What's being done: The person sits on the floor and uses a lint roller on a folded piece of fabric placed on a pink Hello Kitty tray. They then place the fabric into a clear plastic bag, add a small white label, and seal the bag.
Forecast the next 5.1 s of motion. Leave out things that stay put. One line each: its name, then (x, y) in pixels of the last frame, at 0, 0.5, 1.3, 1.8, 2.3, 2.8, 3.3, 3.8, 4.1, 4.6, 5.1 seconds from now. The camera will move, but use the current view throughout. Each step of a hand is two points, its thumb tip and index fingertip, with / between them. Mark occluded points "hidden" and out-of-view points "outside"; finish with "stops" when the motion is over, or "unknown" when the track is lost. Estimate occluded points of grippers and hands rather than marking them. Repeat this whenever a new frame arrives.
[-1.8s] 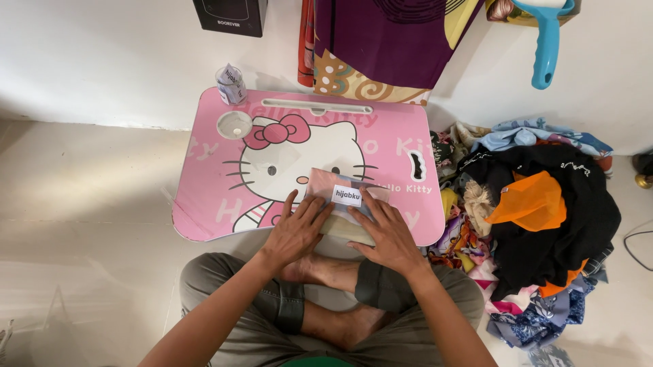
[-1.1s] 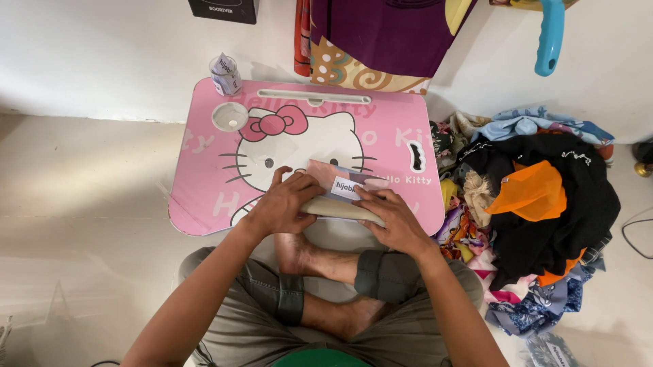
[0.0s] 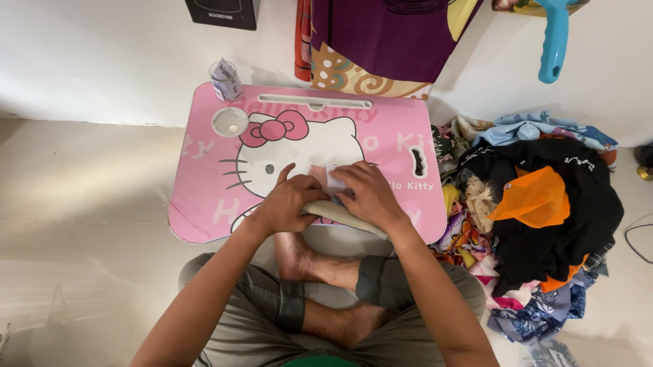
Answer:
folded pastel patterned fabric: (337, 207) (341, 205) (342, 204) (344, 192) (342, 194) (339, 209) (330, 241) (337, 261) (331, 268) (338, 264) (347, 248)
small white hijabku label: (336, 179) (350, 183) (346, 185) hidden hidden hidden hidden hidden hidden hidden hidden
left hand: (317, 218)/(325, 201) (318, 217)/(326, 200) (319, 214)/(326, 196) (325, 183)/(316, 162) (323, 176)/(310, 163) (346, 239)/(336, 230) (348, 247)/(338, 237) (349, 270)/(341, 260) (343, 275)/(335, 266) (349, 271)/(340, 267) (351, 277)/(345, 272)
right hand: (339, 194)/(334, 176) (356, 186)/(358, 174) (354, 234)/(354, 197) (363, 194)/(367, 173) (364, 191)/(359, 180) (366, 209)/(360, 200) (357, 255)/(353, 240) (329, 284)/(331, 236) (325, 273)/(322, 237) (333, 262)/(342, 224) (347, 248)/(368, 206)

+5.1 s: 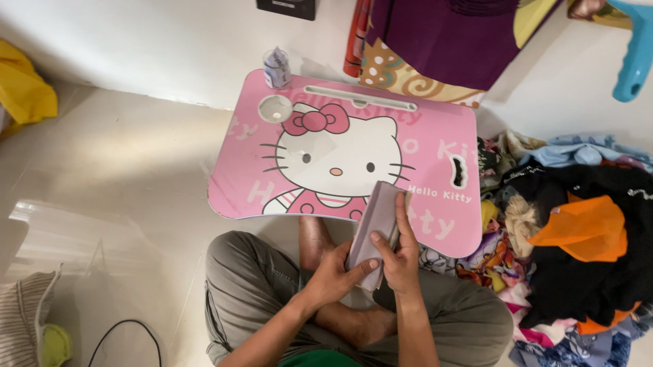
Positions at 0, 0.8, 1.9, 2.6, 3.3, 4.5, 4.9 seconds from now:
folded pastel patterned fabric: (375, 232) (377, 230) (360, 248) (341, 263) (346, 233) (356, 209) (363, 228)
clear plastic bag: (317, 149) (317, 149) (317, 149) (315, 162) (331, 166) (338, 164) (343, 167)
left hand: (375, 260)/(370, 256) (211, 156)/(194, 145) (274, 197)/(249, 168) (302, 188)/(289, 199) (325, 195)/(332, 191) (343, 202)/(359, 179) (352, 218)/(370, 200)
right hand: (375, 233)/(402, 195) (378, 226)/(402, 192) (357, 246)/(370, 205) (336, 265)/(333, 226) (343, 231)/(348, 197) (356, 235)/(342, 206) (353, 232)/(380, 194)

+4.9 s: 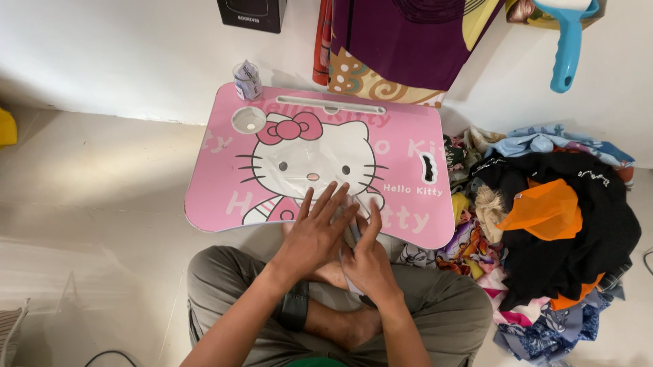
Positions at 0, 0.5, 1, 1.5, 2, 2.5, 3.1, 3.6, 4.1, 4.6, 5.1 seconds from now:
folded pastel patterned fabric: (352, 236) (348, 248) (347, 267) (347, 259) (359, 223) (352, 223) (341, 221) (333, 213) (332, 214) (330, 215) (336, 209)
small white hijabku label: hidden hidden hidden hidden hidden hidden hidden (323, 211) (330, 215) (333, 213) (341, 206)
clear plastic bag: (326, 177) (329, 187) (324, 201) (329, 213) (361, 221) (360, 229) (348, 228) (342, 220) (341, 218) (340, 222) (345, 218)
left hand: (341, 227)/(357, 207) (299, 233)/(301, 225) (326, 231)/(334, 226) (328, 218)/(329, 217) (364, 243)/(366, 233) (350, 224)/(349, 216) (316, 208)/(340, 201) (295, 198)/(323, 190) (312, 206)/(330, 195) (301, 199)/(324, 191) (320, 189)/(341, 193)
right hand: (342, 241)/(366, 201) (341, 247)/(355, 206) (338, 264)/(350, 222) (349, 281)/(376, 224) (367, 262)/(402, 225) (362, 267)/(413, 230) (351, 272)/(407, 232) (363, 280)/(361, 262) (356, 271)/(341, 229) (354, 271)/(353, 250) (344, 253)/(334, 228)

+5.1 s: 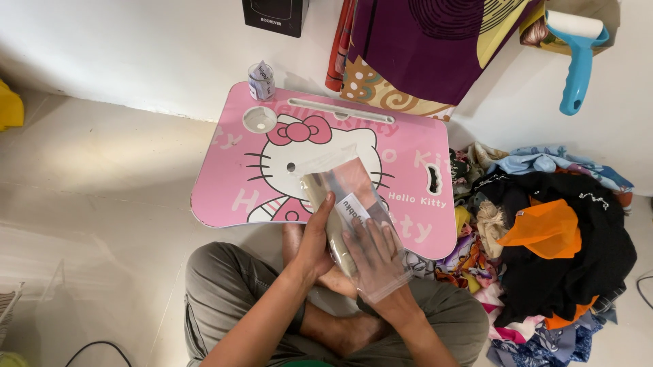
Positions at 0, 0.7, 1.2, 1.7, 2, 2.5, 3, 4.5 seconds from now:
folded pastel patterned fabric: (347, 214) (343, 218) (334, 223) (345, 213) (340, 212) (334, 203) (331, 204) (348, 194)
small white hijabku label: (352, 211) (351, 214) (343, 223) (353, 213) (345, 211) (340, 201) (336, 200) (334, 194)
clear plastic bag: (354, 223) (352, 220) (343, 231) (354, 228) (349, 226) (342, 217) (338, 216) (355, 200)
left hand: (332, 193)/(352, 199) (338, 214)/(339, 211) (339, 241)/(345, 228) (359, 243)/(369, 232) (347, 244)/(350, 232) (330, 238)/(343, 236) (329, 240)/(343, 239) (340, 198)/(326, 170)
right hand: (351, 258)/(344, 233) (358, 250)/(344, 227) (355, 273)/(342, 234) (346, 266)/(345, 226) (345, 254)/(339, 220) (346, 264)/(324, 224) (345, 264)/(337, 227) (330, 245)/(341, 215)

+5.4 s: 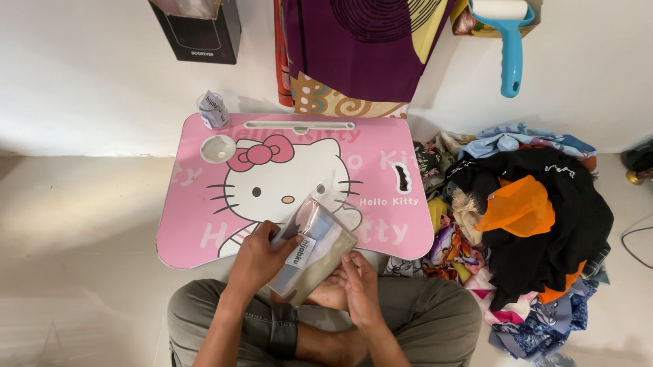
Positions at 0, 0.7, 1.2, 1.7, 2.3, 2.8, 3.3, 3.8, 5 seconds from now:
folded pastel patterned fabric: (311, 252) (337, 205) (334, 204) (334, 207) (339, 207) (338, 206) (335, 210) (336, 215) (339, 192)
small white hijabku label: (302, 251) (325, 220) (322, 218) (325, 222) (329, 222) (327, 220) (325, 221) (325, 227) (328, 205)
clear plastic bag: (314, 245) (336, 196) (334, 198) (334, 199) (339, 198) (339, 196) (337, 198) (337, 200) (340, 179)
left hand: (299, 239)/(274, 243) (316, 202)/(313, 181) (311, 194)/(311, 176) (310, 189)/(308, 174) (308, 187)/(306, 172) (302, 184)/(300, 173) (296, 178)/(289, 167) (294, 181)/(288, 177) (298, 164)/(289, 157)
right hand: (344, 253)/(341, 257) (372, 204)/(369, 194) (371, 193)/(373, 181) (375, 190)/(378, 185) (379, 193)/(384, 186) (381, 191)/(384, 188) (380, 185)/(394, 182) (381, 191)/(377, 189) (383, 173)/(384, 165)

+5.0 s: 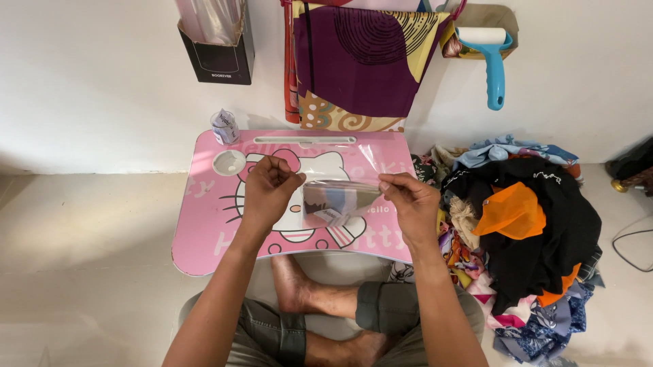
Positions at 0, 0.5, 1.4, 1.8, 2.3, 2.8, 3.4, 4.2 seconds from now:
folded pastel patterned fabric: (339, 204) (334, 206) (330, 208) (335, 208) (331, 208) (328, 213) stops
clear plastic bag: (340, 192) (334, 197) (328, 203) (335, 207) (331, 207) (328, 212) stops
left hand: (300, 178)/(291, 172) (294, 189)/(297, 178) (285, 192)/(282, 175) (313, 214)/(313, 188) (312, 180)/(303, 182) (306, 182)/(296, 193) (318, 190)/(315, 172) (317, 193)/(311, 178)
right hand: (379, 186)/(380, 178) (365, 207)/(370, 189) (360, 209)/(363, 197) (361, 206)/(360, 196) (357, 181)/(364, 164) (344, 179)/(350, 171) (325, 185)/(327, 168) (322, 190)/(323, 173)

